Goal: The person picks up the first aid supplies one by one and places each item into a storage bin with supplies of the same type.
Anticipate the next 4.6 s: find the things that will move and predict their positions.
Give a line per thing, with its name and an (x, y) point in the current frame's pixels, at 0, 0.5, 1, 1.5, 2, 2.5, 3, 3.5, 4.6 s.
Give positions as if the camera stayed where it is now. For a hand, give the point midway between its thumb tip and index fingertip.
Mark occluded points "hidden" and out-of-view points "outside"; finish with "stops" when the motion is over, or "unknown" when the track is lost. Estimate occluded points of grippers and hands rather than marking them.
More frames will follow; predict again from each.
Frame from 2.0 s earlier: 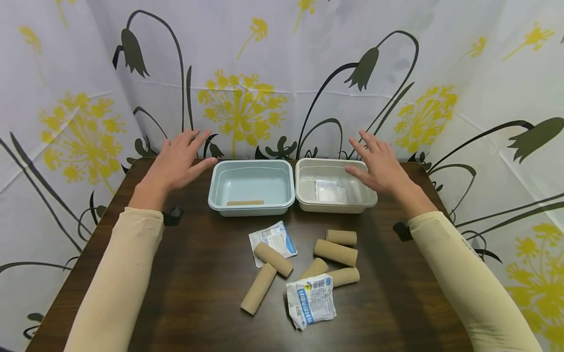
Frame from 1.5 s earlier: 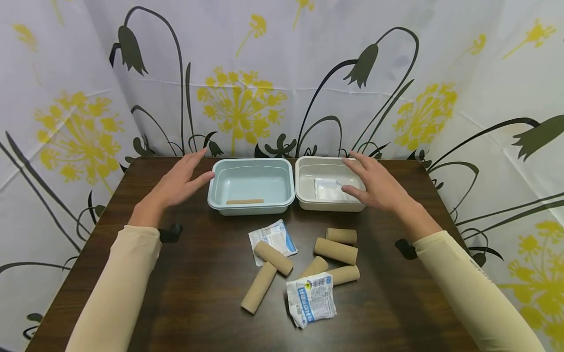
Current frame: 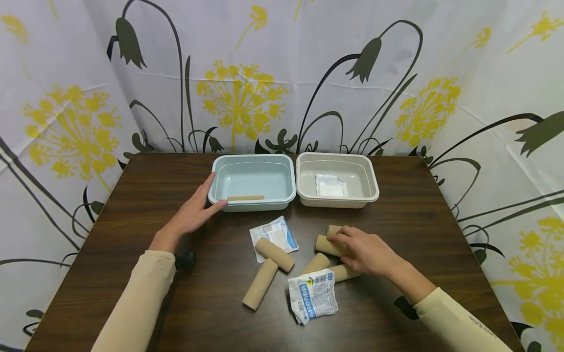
tan bandage roll: (333, 247) (331, 238) (301, 209) (270, 190) (264, 189) (263, 190) (264, 189) (269, 180) (270, 181)
right hand: (323, 247) (319, 238) (292, 210) (262, 191) (257, 186) (256, 188) (258, 192) (256, 197) (318, 224)

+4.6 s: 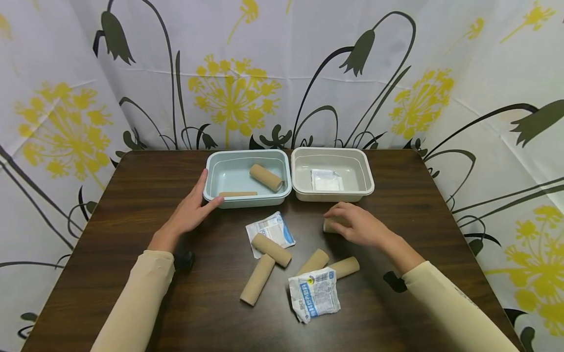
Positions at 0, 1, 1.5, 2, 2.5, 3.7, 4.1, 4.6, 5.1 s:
short tan bandage roll: (333, 226) (336, 225) (335, 225) (312, 216) (277, 193) (259, 184) stops
right hand: (315, 220) (325, 224) (323, 223) (301, 215) (268, 193) (248, 180) (250, 178) (252, 186) (280, 220)

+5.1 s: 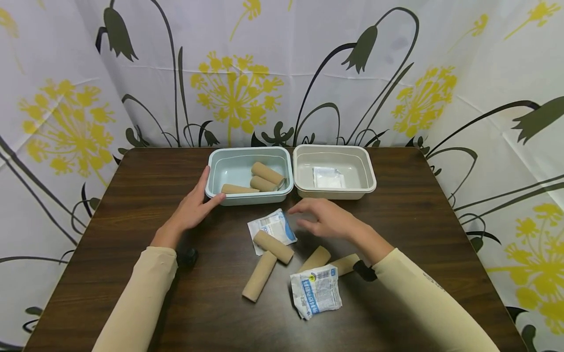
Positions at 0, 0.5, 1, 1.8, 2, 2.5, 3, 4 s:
tan bandage roll: (315, 260) (315, 260) (313, 264) (311, 254) (311, 248) (313, 240) (294, 214) (250, 177)
right hand: (282, 217) (303, 252) (305, 261) (305, 249) (306, 242) (309, 233) (292, 211) (246, 176)

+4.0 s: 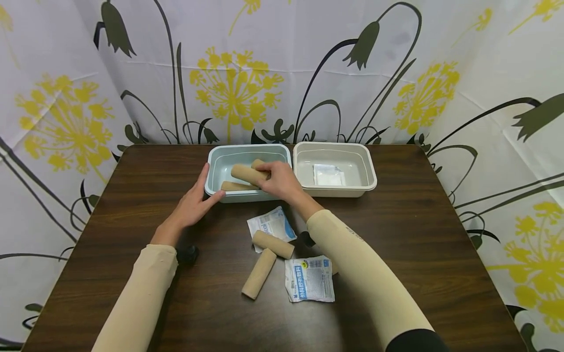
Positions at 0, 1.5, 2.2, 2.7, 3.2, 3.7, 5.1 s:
tan bandage roll: (345, 262) (345, 262) (345, 262) (345, 262) (345, 262) (339, 264) (347, 240)
right hand: (246, 173) (235, 175) (243, 171) (285, 217) (322, 251) (327, 261) (332, 241)

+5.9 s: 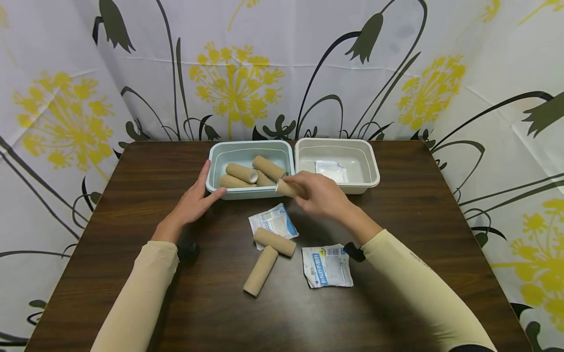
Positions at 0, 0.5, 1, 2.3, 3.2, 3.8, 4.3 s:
tan bandage roll: (292, 190) (269, 180) stops
right hand: (279, 188) (257, 177) (257, 179) (267, 227) (266, 245) (268, 243) (270, 235)

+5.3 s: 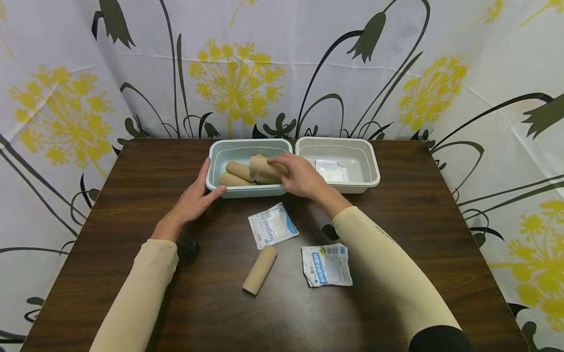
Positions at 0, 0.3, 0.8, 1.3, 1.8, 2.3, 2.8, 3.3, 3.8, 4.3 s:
tan bandage roll: (260, 270) (260, 270) (260, 270) (260, 270) (260, 270) (260, 270) (261, 272) (260, 274) (260, 272) (257, 255)
right hand: (265, 169) (261, 162) (257, 162) (263, 163) (271, 177) (255, 240) (256, 261) (254, 264) (256, 264) (255, 249)

